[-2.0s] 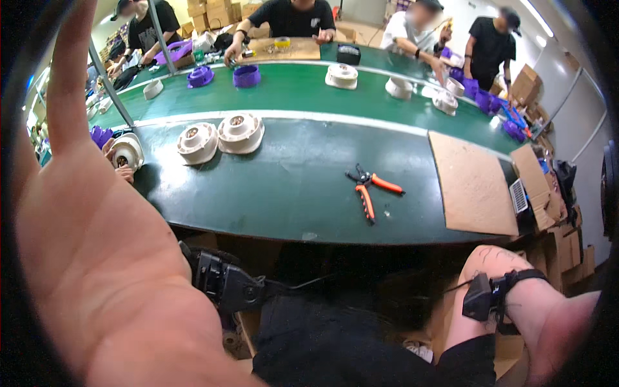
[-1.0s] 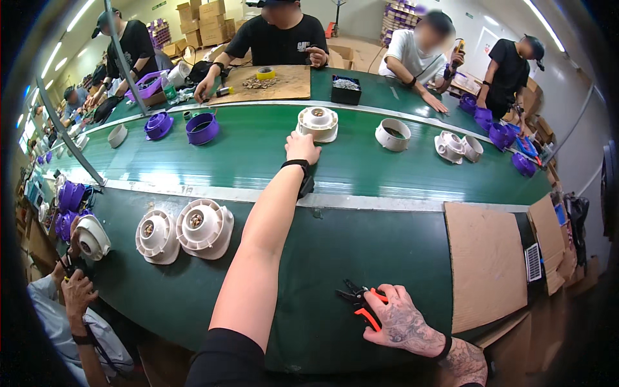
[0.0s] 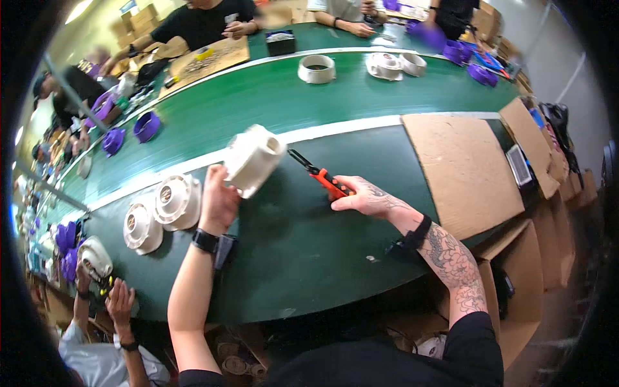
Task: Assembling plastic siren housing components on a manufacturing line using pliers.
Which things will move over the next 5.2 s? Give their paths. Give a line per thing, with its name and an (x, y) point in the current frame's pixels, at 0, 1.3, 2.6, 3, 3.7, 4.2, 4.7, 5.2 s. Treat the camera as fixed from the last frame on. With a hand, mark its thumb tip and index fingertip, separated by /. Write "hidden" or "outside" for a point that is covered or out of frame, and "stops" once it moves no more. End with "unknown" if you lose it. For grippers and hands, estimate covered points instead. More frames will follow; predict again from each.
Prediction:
orange-handled pliers: (324, 178) (278, 198) (277, 203) (284, 200) (278, 209) (281, 208) (280, 205) (320, 156)
white siren housing: (254, 161) (237, 194) (235, 195) (227, 196) (236, 200) (239, 198) (208, 205) (183, 257)
left hand: (224, 167)/(224, 166) (225, 203)/(209, 175) (231, 206)/(215, 179) (209, 196)/(196, 172) (232, 212)/(216, 183) (240, 209)/(225, 180) (192, 204)/(178, 186) (155, 257)/(158, 249)
right hand: (331, 205)/(324, 183) (302, 211)/(292, 178) (303, 216)/(296, 188) (306, 215)/(301, 183) (309, 217)/(303, 196) (308, 226)/(303, 197) (302, 224)/(298, 189) (336, 175)/(336, 172)

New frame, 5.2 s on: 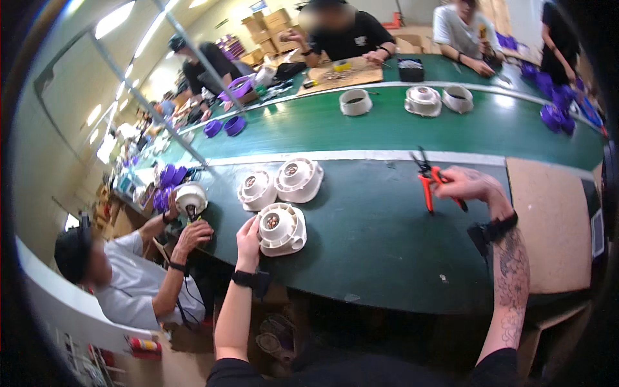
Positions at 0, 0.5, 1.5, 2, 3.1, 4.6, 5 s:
orange-handled pliers: (429, 176) (420, 182) (459, 196) (485, 182) (450, 201) stops
white siren housing: (281, 229) (269, 220) stops
white siren housing: (423, 101) (423, 101) (397, 101) (410, 119) (408, 165) (439, 168) (440, 173)
left hand: (257, 219)/(262, 214) (336, 241)/(337, 228) (399, 114)/(389, 100) (399, 130)/(393, 125) (407, 158)/(404, 140) (416, 174)/(413, 143) (416, 168)/(411, 139)
right hand: (439, 195)/(440, 194) (423, 202)/(421, 192) (463, 212)/(459, 192) (491, 203)/(488, 195) (463, 217)/(467, 190) (457, 228)/(468, 207) (461, 227)/(472, 205)

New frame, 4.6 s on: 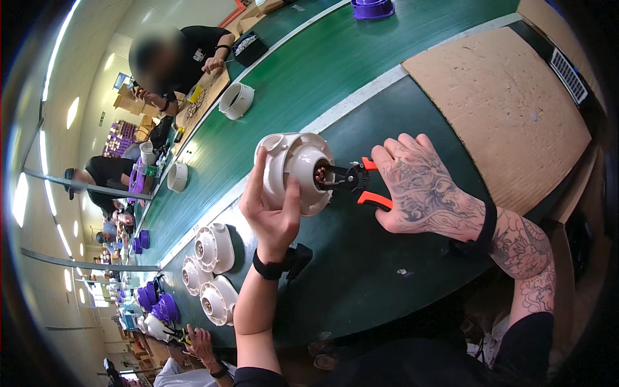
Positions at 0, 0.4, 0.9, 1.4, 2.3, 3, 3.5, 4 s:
orange-handled pliers: (360, 179) (358, 181) (360, 186) (361, 186) (360, 185) (366, 185) (373, 191) (384, 187)
white siren housing: (296, 174) (298, 180) (298, 183) (300, 181) (297, 180) (272, 166) (267, 209) (249, 132)
left hand: (291, 183)/(262, 151) (284, 179)/(260, 147) (294, 187)/(265, 152) (301, 187)/(267, 149) (303, 190)/(271, 153) (277, 172)/(247, 149) (255, 228)/(255, 218) (243, 142)/(245, 147)
right hand: (386, 201)/(385, 167) (388, 200)/(385, 167) (390, 201)/(385, 172) (392, 204)/(385, 167) (388, 209)/(383, 173) (390, 206)/(385, 170) (399, 213)/(386, 175) (404, 214)/(394, 173)

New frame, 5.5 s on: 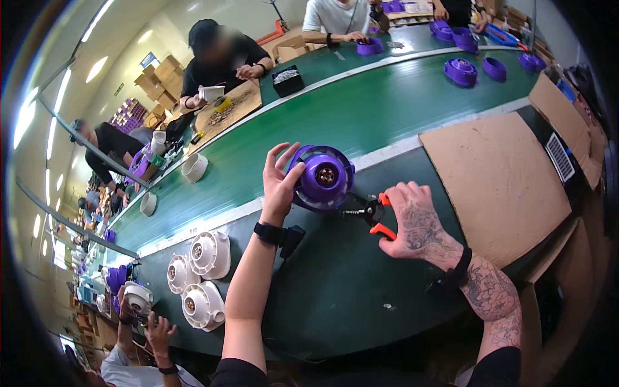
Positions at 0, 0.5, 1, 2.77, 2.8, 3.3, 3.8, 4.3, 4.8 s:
orange-handled pliers: (375, 212) (381, 206) (379, 209) (379, 211) (379, 211) (379, 208) (382, 210) (383, 202) (390, 205)
purple siren housing: (321, 178) (334, 191) (335, 193) (336, 195) (335, 195) (336, 188) (337, 193) (342, 178) (262, 174)
small metal motor with wires: (327, 175) (351, 197) (354, 201) (351, 203) (351, 203) (354, 197) (357, 201) (360, 192) (357, 179)
left hand: (301, 164)/(287, 143) (331, 180)/(320, 153) (335, 184)/(326, 158) (335, 189)/(332, 166) (336, 189)/(333, 166) (338, 185)/(337, 163) (342, 190)/(339, 164) (346, 187)/(347, 167) (241, 165)/(233, 171)
right hand: (386, 235)/(390, 201) (395, 226)/(398, 198) (396, 229)/(398, 201) (396, 227)/(396, 203) (396, 227)/(396, 204) (394, 235)/(396, 208) (398, 229)/(399, 202) (395, 226)/(402, 197) (392, 235)/(388, 212)

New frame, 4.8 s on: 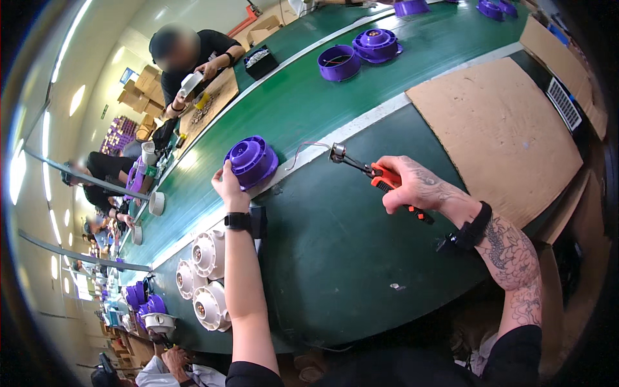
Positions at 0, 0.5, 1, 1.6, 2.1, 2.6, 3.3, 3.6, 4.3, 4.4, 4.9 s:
orange-handled pliers: (382, 175) (382, 185) (375, 192) (372, 190) (371, 193) (373, 187) (376, 183) (375, 188) (364, 177) stops
white siren housing: (192, 84) (192, 84) (192, 84) (192, 84) (192, 84) (192, 84) (206, 207) (197, 211) (305, 158) (319, 157) (323, 161)
purple siren housing: (251, 163) (227, 151) (178, 171) stops
small metal motor with wires: (338, 153) (331, 172) (330, 167) (267, 124) (237, 105) stops
left hand: (227, 158)/(221, 165) (259, 158)/(243, 145) (334, 185)/(339, 156) (268, 148)/(260, 146) (270, 136)/(257, 128) (355, 134)/(352, 120) (194, 208)/(190, 216) (193, 220)/(191, 219) (290, 159)/(283, 137) (303, 162)/(295, 140) (320, 173)/(305, 149)
right hand: (388, 209)/(382, 183) (386, 218)/(381, 188) (391, 219)/(368, 208) (382, 203)/(366, 205) (381, 204)/(366, 205) (385, 203)/(367, 200) (394, 199)/(372, 195) (395, 206)/(370, 202) (381, 202)/(384, 169) (384, 200)/(387, 169) (386, 199)/(390, 170)

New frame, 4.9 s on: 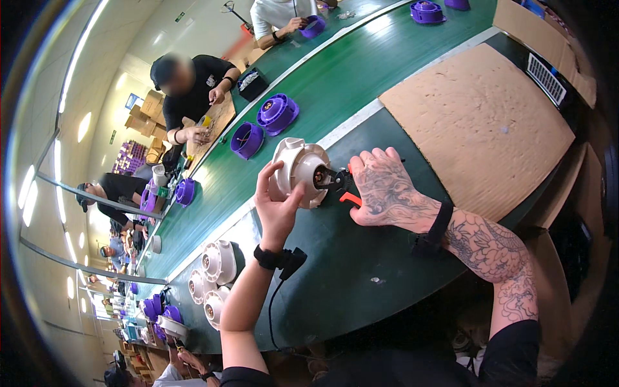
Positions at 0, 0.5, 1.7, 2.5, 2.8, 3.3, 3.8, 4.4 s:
orange-handled pliers: (343, 182) (345, 190) (364, 199) (350, 181) (363, 181) (357, 185) (353, 187) (332, 202)
white siren housing: (301, 173) (297, 181) (252, 264) (224, 293) stops
purple siren housing: (278, 113) (278, 113) (278, 113) (278, 113) (235, 152) (224, 179) (287, 231) (253, 241)
left hand: (300, 184)/(286, 164) (302, 191)/(286, 172) (241, 266)/(224, 256) (273, 214)/(262, 200) (255, 159)/(235, 154) (226, 189)/(240, 180) (277, 223)/(269, 207) (245, 225)/(246, 216)
right hand: (363, 202)/(364, 175) (364, 213)/(364, 186) (380, 220)/(373, 187) (360, 207)/(342, 181) (378, 205)/(347, 185) (364, 210)/(352, 207) (373, 200)/(359, 188) (337, 207)/(340, 203)

